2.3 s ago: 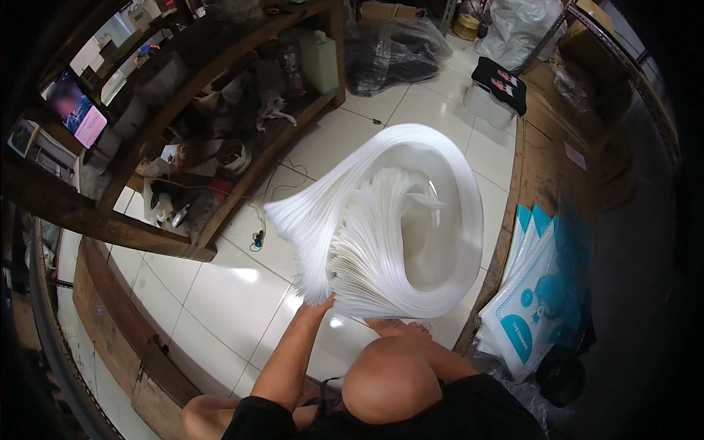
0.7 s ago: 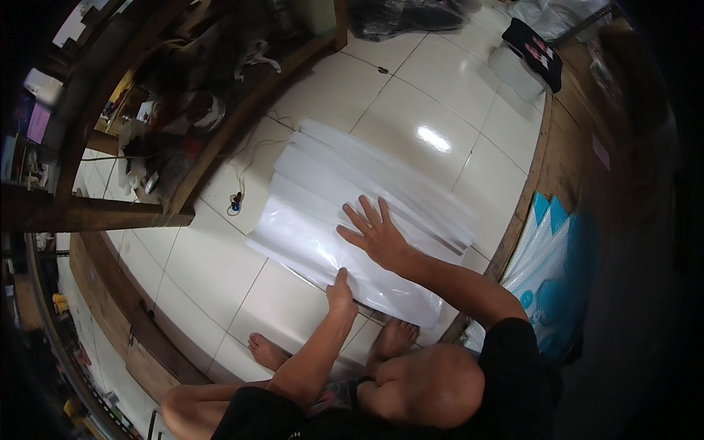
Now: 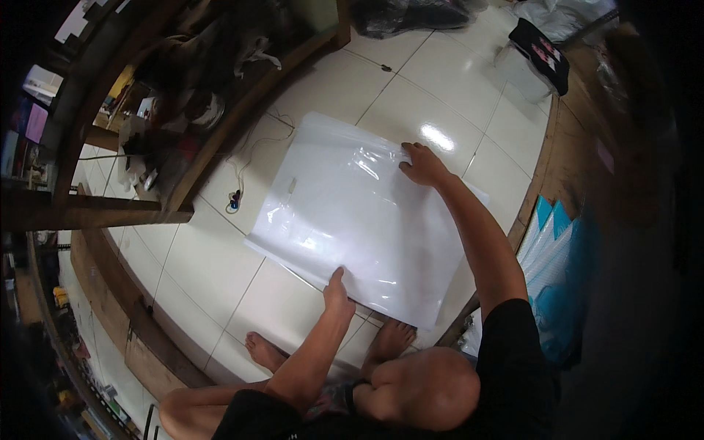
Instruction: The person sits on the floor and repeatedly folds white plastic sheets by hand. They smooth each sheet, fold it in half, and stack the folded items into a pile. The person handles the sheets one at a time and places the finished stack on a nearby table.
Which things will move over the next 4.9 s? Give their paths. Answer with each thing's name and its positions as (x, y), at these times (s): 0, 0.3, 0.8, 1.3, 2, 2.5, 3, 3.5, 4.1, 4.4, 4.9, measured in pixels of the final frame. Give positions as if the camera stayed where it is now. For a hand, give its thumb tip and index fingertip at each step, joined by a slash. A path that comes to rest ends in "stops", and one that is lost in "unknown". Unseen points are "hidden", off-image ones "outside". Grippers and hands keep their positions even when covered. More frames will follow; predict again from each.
stack of white plastic bags: (357, 218) (359, 215) (358, 215) (356, 215) (354, 216) (351, 216) (358, 214) (376, 216) stops
left hand: (340, 266)/(345, 266) (341, 258)/(339, 270) (342, 263)/(339, 271) (342, 263)/(340, 269) (314, 250)/(317, 253) (311, 248)/(312, 253) (267, 206)/(246, 199) (290, 179)/(277, 169) stops
right hand: (406, 164)/(407, 147) (407, 155)/(404, 152) (408, 150)/(401, 146) (403, 149)/(394, 143) (380, 142)/(380, 141) (369, 135)/(369, 133) (446, 173)/(460, 160) (449, 258)/(455, 263) stops

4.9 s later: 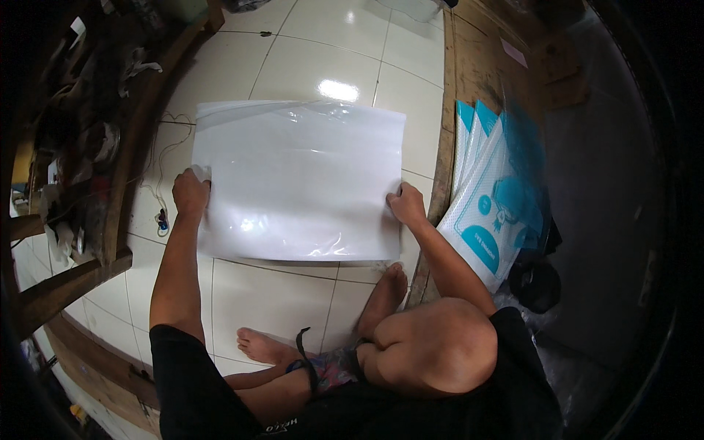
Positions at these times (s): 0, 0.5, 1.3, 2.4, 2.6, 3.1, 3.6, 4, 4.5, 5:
stack of white plastic bags: (299, 180) (295, 184) (295, 184) (282, 189) (280, 188) (285, 186) (300, 182) stops
left hand: (204, 181)/(193, 179) (315, 269)/(318, 271) (335, 251)/(337, 251) (273, 248)/(277, 250) (268, 242)/(273, 245) (197, 213)/(177, 213) (205, 174)/(193, 171) stops
right hand: (390, 194)/(399, 193) (370, 115)/(363, 105) (363, 115)/(357, 113) (322, 111)/(317, 102) (315, 117)/(311, 108) (380, 120)/(390, 106) (391, 194)/(401, 197) (392, 194)/(400, 196) (391, 194)/(402, 190) (353, 201)/(374, 168)

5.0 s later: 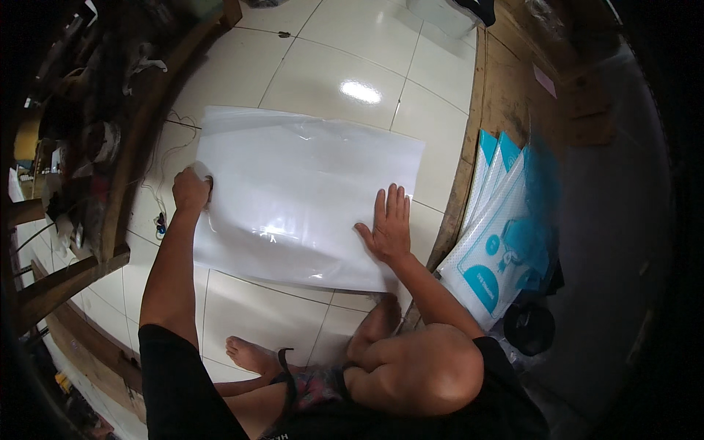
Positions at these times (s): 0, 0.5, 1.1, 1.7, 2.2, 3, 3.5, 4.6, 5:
left hand: (207, 177)/(194, 173) (206, 181)/(193, 175) (381, 209)/(370, 203) (249, 190)/(239, 177) (323, 239)/(316, 213) (261, 240)/(241, 211) (259, 242)/(239, 211) (221, 253)/(211, 237) (302, 245)/(299, 221)

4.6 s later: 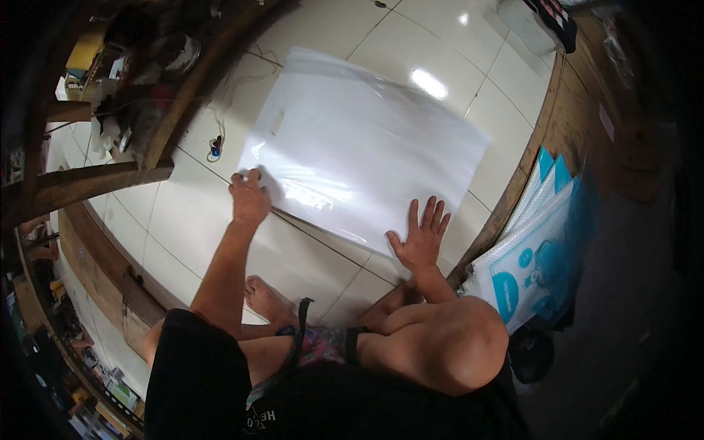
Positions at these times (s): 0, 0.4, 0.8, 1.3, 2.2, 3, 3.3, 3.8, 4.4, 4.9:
left hand: (267, 190)/(261, 173) (353, 200)/(357, 177) (307, 180)/(303, 154) (301, 184)/(283, 145) (326, 168)/(311, 143) (348, 97)/(342, 79) (310, 81)/(302, 67) (378, 109)/(371, 90) (318, 80)/(306, 61) (295, 151)/(276, 142)

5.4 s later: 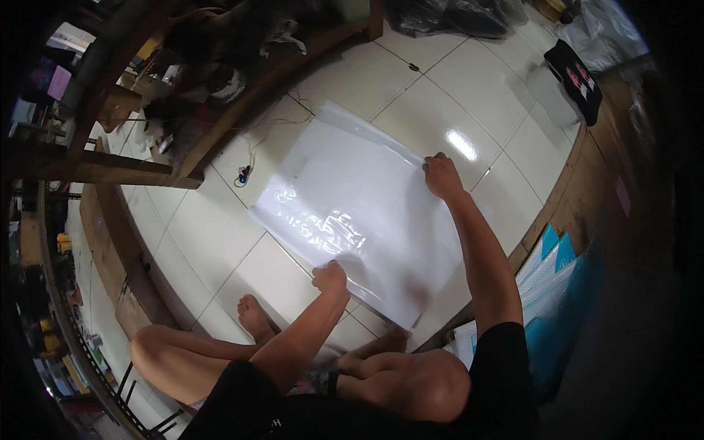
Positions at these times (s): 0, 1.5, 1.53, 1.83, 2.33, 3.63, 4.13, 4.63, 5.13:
stack of white plastic bags: (361, 212) (362, 216) (361, 216) (359, 214) (360, 213) (233, 303) (112, 408) hidden hidden
left hand: (333, 260)/(323, 268) (330, 256)/(326, 262) (332, 258)/(323, 264) (330, 249)/(327, 258) (335, 249)/(333, 253) (207, 321)/(220, 314) (121, 425)/(132, 414) unknown
right hand: (425, 171)/(428, 167) (420, 176)/(424, 159) (420, 176)/(423, 159) (411, 176)/(419, 159) (413, 176)/(421, 168) (253, 244)/(250, 233) (71, 387)/(77, 382) unknown

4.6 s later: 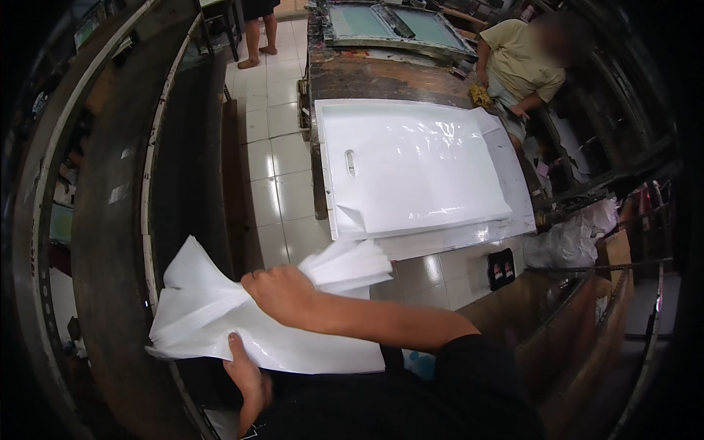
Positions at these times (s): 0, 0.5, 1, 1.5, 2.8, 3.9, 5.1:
stack of white plastic bags: (269, 313) (321, 244) (438, 166) (439, 161) (412, 177) (408, 174) (406, 182)
left hand: (232, 334)/(235, 327) (248, 278)/(252, 265) (409, 179)/(399, 180) (423, 179)/(413, 181) (409, 216)/(401, 218) (414, 221)/(412, 226) (419, 216)/(415, 221)
right hand: (261, 290)/(260, 286) (309, 169)/(304, 163) (431, 101)/(421, 94) (429, 108)/(419, 102) (411, 119)/(402, 115) (393, 112)/(361, 100) (390, 144)/(353, 143)

